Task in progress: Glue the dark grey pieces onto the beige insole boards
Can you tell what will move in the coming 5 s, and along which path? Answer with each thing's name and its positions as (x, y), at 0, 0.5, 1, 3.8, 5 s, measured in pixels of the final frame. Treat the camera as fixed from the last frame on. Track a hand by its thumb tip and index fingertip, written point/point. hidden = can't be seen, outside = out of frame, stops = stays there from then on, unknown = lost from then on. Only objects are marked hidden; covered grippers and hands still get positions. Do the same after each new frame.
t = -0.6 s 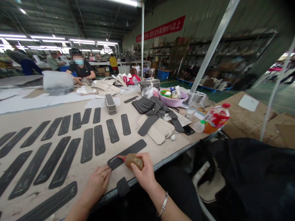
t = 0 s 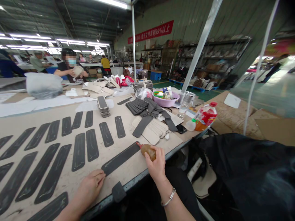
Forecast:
glue bottle with red nozzle: (147, 151) (124, 171) (139, 165) hidden (160, 152)
right hand: (149, 153)/(151, 149) (126, 174)/(127, 166) (141, 167)/(142, 160) unknown

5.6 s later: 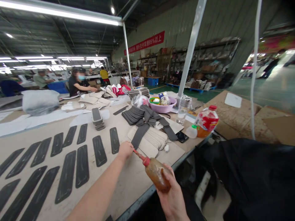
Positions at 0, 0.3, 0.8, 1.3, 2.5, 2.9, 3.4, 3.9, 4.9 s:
glue bottle with red nozzle: (156, 173) (155, 173) (123, 202) (115, 209) (127, 189) (121, 209) (137, 172) (130, 182) (138, 174)
dark grey rounded strip: (139, 136) (137, 138) (111, 185) (108, 185) (108, 185) (108, 185) (108, 185) (108, 185) (105, 185)
left hand: (136, 147)/(134, 147) (125, 152)/(127, 155) outside/(95, 212) outside/(96, 217) outside/(98, 217) outside/(98, 218) (95, 220)/(96, 216) (94, 219)/(98, 213) (93, 217)/(97, 213)
right hand: (166, 172)/(166, 166) (163, 172)/(165, 166) (125, 205)/(130, 192) (118, 213)/(118, 201) (128, 191)/(131, 180) (124, 210)/(123, 200) (138, 174)/(140, 168) (133, 185)/(132, 177) (139, 174)/(143, 167)

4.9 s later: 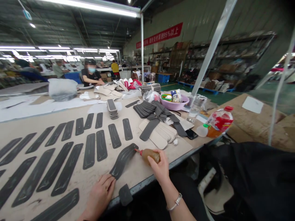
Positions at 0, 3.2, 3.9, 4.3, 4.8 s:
glue bottle with red nozzle: (150, 157) (164, 156) (129, 176) (134, 164) (145, 151)
dark grey rounded strip: (149, 129) (148, 127) (123, 159) stops
left hand: (113, 181)/(116, 179) (138, 139)/(139, 142) (108, 186)/(112, 182) stops
right hand: (150, 156)/(154, 152) (172, 156)/(173, 152) (131, 179)/(133, 171) (136, 167)/(137, 160) (145, 152)/(147, 148)

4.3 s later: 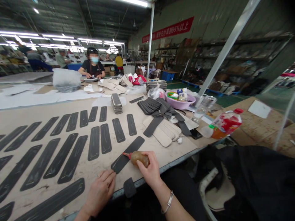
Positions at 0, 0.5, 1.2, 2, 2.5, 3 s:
glue bottle with red nozzle: (139, 159) (150, 147) (135, 172) (144, 159) (153, 147) (153, 149)
right hand: (141, 162)/(142, 156) (150, 148)/(152, 144) (138, 173)/(138, 166) (145, 162)/(147, 156) (153, 149)/(156, 144) (154, 151)/(157, 147)

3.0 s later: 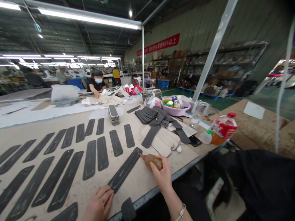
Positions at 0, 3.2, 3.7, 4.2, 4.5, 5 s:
glue bottle with red nozzle: (153, 162) hidden (169, 167) (170, 165) (169, 165) (157, 174)
dark grey rounded strip: (151, 136) (151, 136) (151, 136) (153, 133) (153, 133) (131, 172)

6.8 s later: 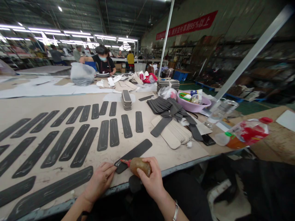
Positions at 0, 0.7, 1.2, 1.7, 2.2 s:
glue bottle with red nozzle: (139, 167) (156, 156) (140, 171) (162, 155) (154, 156)
right hand: (141, 170)/(143, 163) (156, 157)/(160, 152) (142, 172)/(144, 165) (163, 157)/(166, 152) (156, 159)/(157, 153)

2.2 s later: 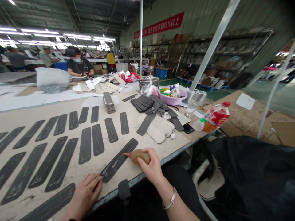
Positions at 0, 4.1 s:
glue bottle with red nozzle: (140, 157) (150, 156)
right hand: (141, 160)/(142, 153) (159, 153)/(158, 149)

